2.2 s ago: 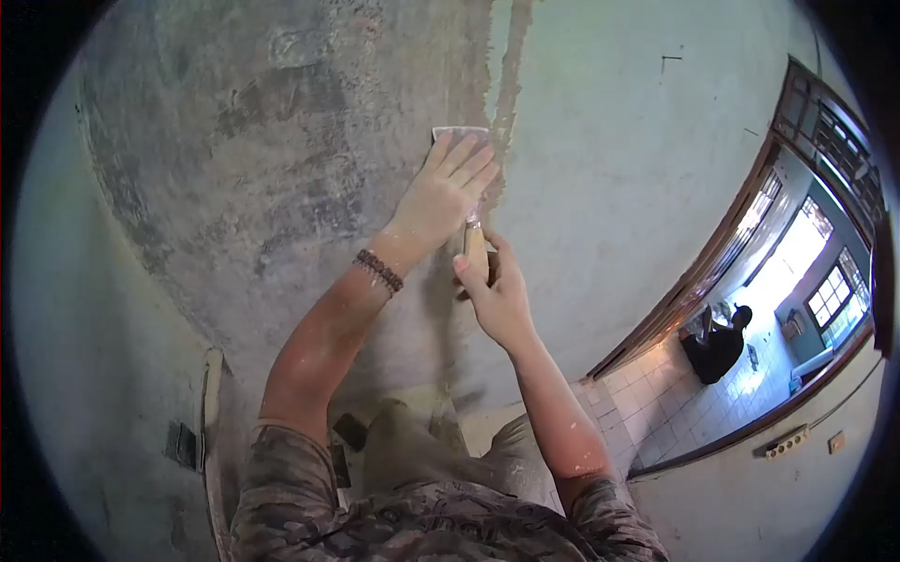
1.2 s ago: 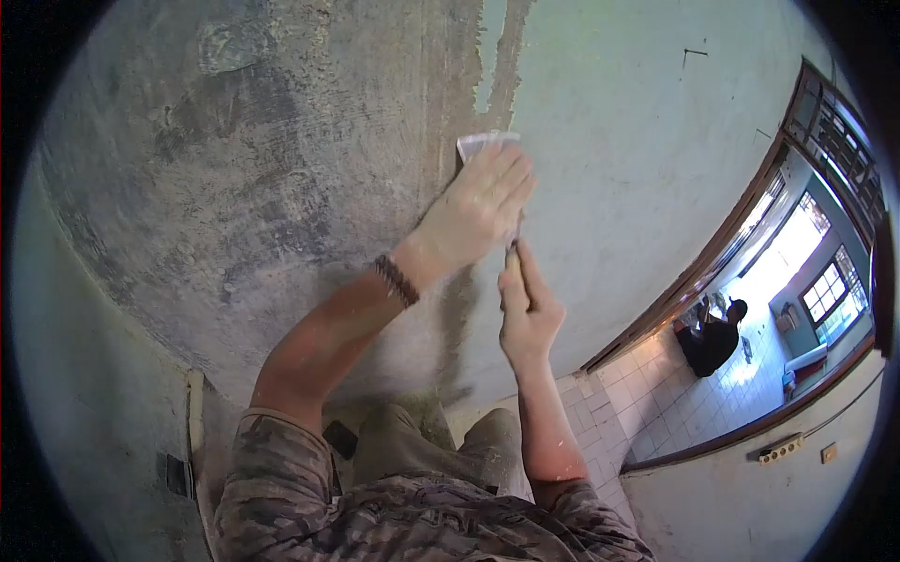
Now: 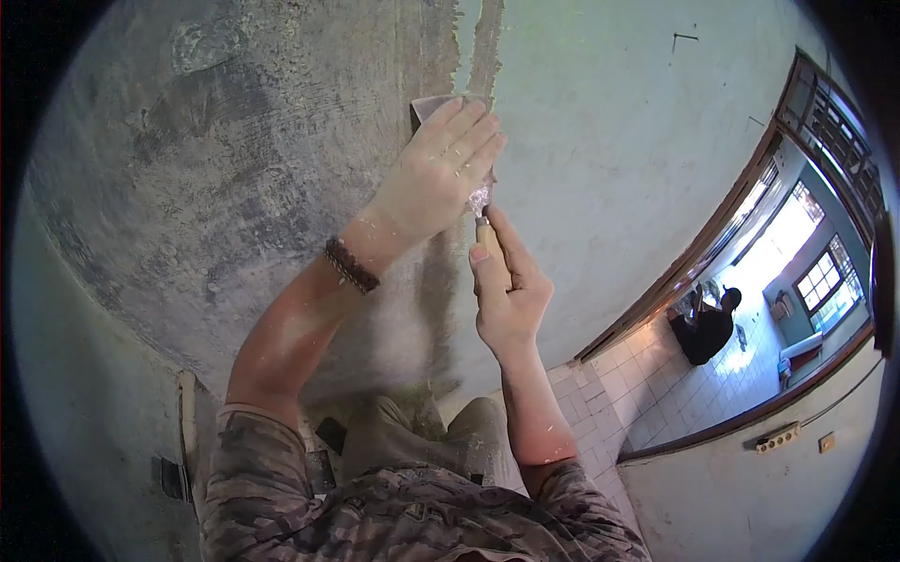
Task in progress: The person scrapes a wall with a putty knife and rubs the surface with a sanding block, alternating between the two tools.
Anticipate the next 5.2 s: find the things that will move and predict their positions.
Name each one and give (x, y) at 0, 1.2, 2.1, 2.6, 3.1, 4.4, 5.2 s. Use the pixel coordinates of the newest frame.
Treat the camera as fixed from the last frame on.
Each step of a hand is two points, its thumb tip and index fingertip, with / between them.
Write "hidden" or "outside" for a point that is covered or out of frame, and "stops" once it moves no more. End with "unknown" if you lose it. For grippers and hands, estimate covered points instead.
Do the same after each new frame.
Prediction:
putty knife with wooden handle: (474, 190) (486, 118) (506, 56) (504, 45) outside outside outside
left hand: (474, 175)/(500, 140) (491, 98)/(516, 63) (507, 53)/(521, 32) (509, 26)/(523, 10) outside outside outside
right hand: (479, 250)/(490, 218) (494, 180)/(503, 148) (523, 105)/(525, 84) (514, 87)/(523, 60) outside outside outside

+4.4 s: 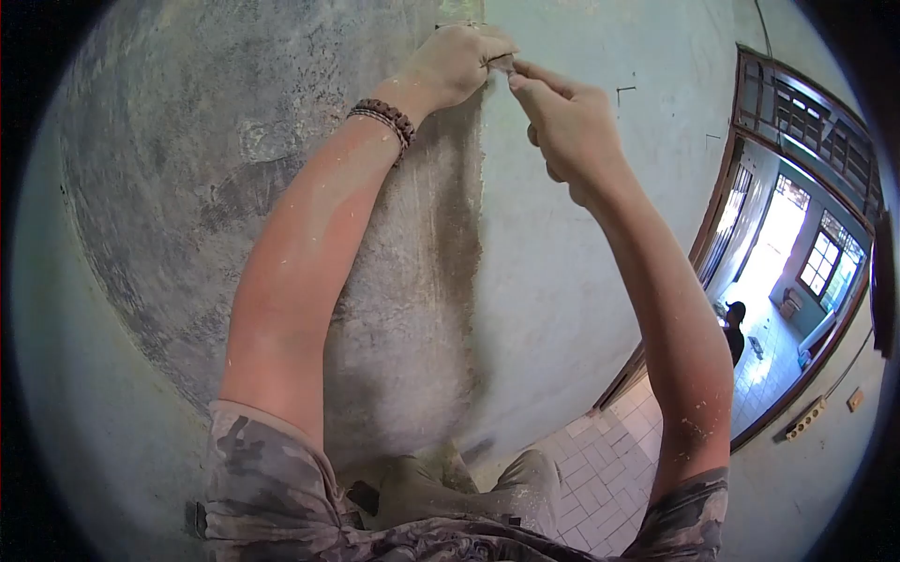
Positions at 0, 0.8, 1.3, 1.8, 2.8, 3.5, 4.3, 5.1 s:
putty knife with wooden handle: (499, 63) (506, 40) (481, 65) (496, 45) (476, 15) (461, 19) (454, 19) (453, 44)
left hand: (489, 57)/(512, 47) (501, 30)/(521, 19) (485, 53)/(502, 40) (492, 26)/(508, 13) (487, 5)/outside (471, 9)/outside (475, 6)/outside (470, 23)/(488, 10)
right hand: (518, 77)/(510, 65) (517, 59)/(511, 48) (510, 76)/(495, 73) (514, 54)/(504, 49) (517, 27)/(498, 31) (516, 32)/(495, 43) (516, 31)/(486, 30) (506, 52)/(484, 47)

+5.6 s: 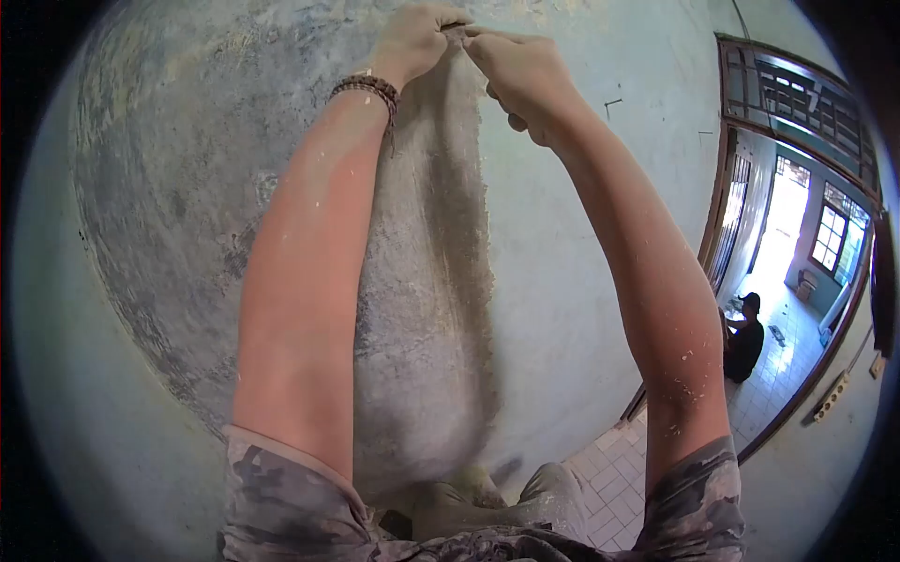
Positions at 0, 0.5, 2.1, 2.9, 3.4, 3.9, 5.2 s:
putty knife with wooden handle: (454, 34) (496, 124) (494, 273) (470, 474) (462, 525) (462, 525) hidden
dark rectangular sanding pad: (397, 524) (397, 524) (397, 524) (397, 524) (398, 524) (451, 459) outside
left hand: (459, 33)/(469, 23) (493, 124)/(493, 123) (380, 234)/(362, 185) unknown
right hand: (476, 49)/(466, 43) (516, 141)/(513, 148) (506, 335)/(507, 305) unknown

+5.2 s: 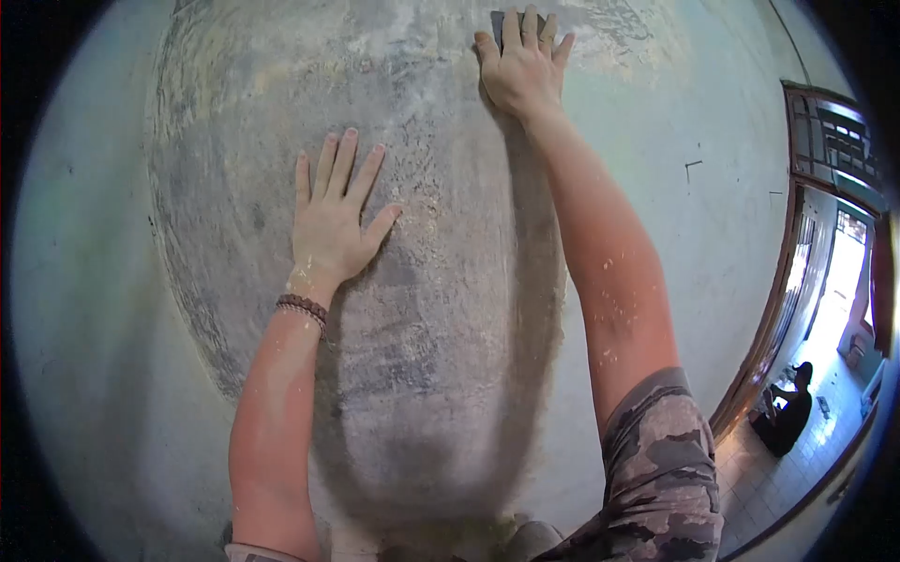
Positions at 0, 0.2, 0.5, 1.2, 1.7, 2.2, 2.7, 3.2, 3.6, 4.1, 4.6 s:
dark rectangular sanding pad: (519, 34) (516, 116) (524, 18) (510, 131) (521, 148) (539, 146) (511, 156) (478, 105) (463, 105) (523, 51) hidden
right hand: (480, 47)/(513, 12) (469, 134)/(515, 80) (473, 37)/(516, 1) (455, 155)/(494, 97) (470, 163)/(511, 105) (484, 163)/(526, 104) (450, 183)/(492, 109) (427, 130)/(466, 67) (420, 134)/(446, 63) (474, 75)/(507, 36) (479, 84)/(514, 43)

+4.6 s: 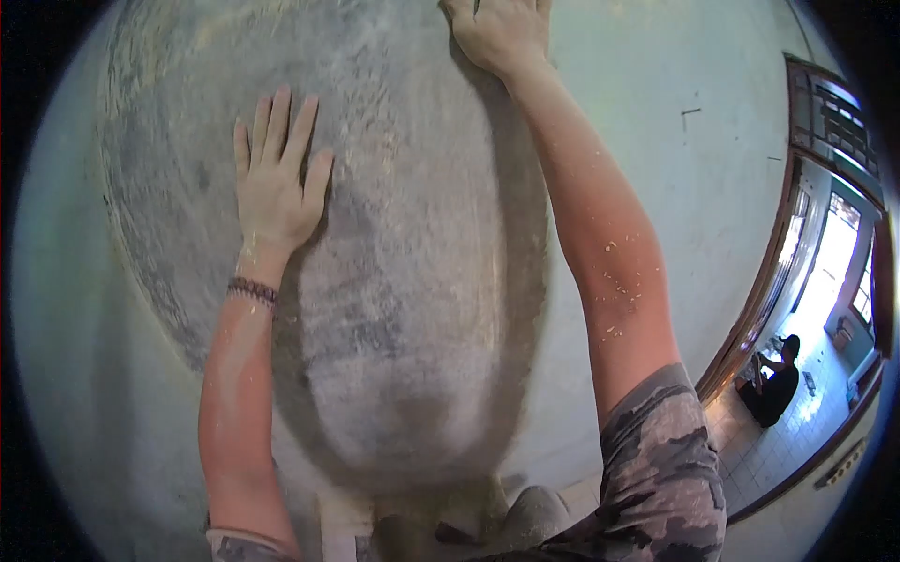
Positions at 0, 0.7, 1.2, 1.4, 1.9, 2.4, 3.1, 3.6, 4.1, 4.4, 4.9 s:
putty knife with wooden handle: (461, 538) (461, 538) (461, 538) (461, 538) (461, 538) (461, 538) (467, 537) (494, 488) (502, 416) (501, 421) (517, 385)
dark rectangular sanding pad: hidden hidden (517, 211) (514, 331) (514, 300) (462, 361) (474, 368) (469, 361) stops
left hand: (321, 151)/(316, 101) (360, 232)/(338, 185) (387, 227)/(369, 175) (421, 201)/(402, 139) (413, 200)/(401, 138) (462, 353)/(480, 313) (454, 372)/(484, 359) (452, 371)/(478, 353) (456, 367)/(475, 346) stops
right hand: (440, 8)/outside (462, 170)/(498, 115) (462, 247)/(505, 192) (468, 340)/(506, 291) (465, 315)/(508, 262) (440, 380)/(459, 351) (479, 544)/(484, 535) (499, 503)/(506, 499) (501, 438)/(507, 427) (500, 438)/(507, 427) (514, 411)/(518, 400)

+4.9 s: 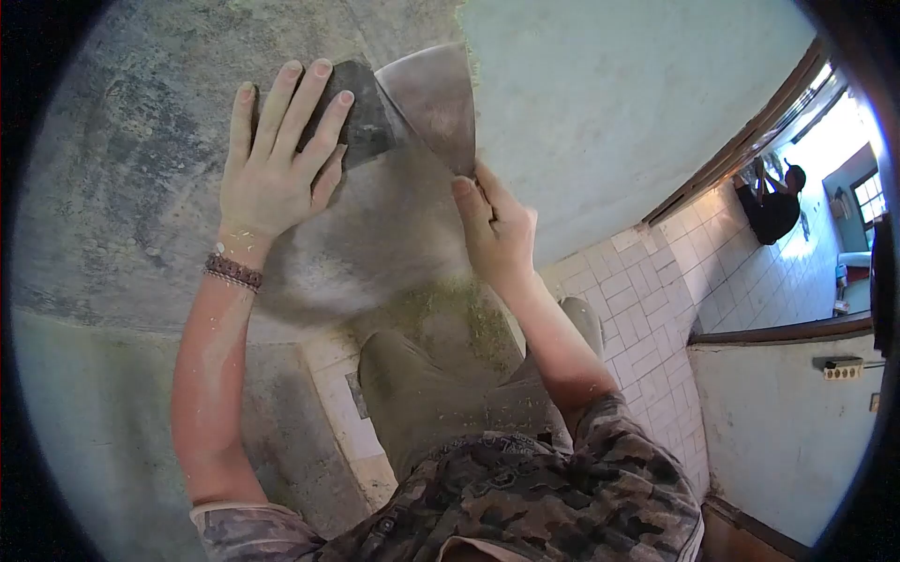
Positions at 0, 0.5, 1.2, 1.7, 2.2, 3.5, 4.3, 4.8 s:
putty knife with wooden handle: (453, 146) (400, 51) hidden hidden hidden (602, 221) (610, 215) (612, 232)
dark rectangular sanding pad: (347, 115) (339, 120) (337, 120) (338, 119) (338, 121) hidden (414, 97) (421, 109)
right hand: (459, 193)/(465, 172) (440, 134)/(452, 100) (426, 13)/(433, 39) outside/(434, 40) (408, 21)/(395, 31) (580, 244)/(557, 243) (584, 238)/(562, 235) (590, 249)/(567, 241)

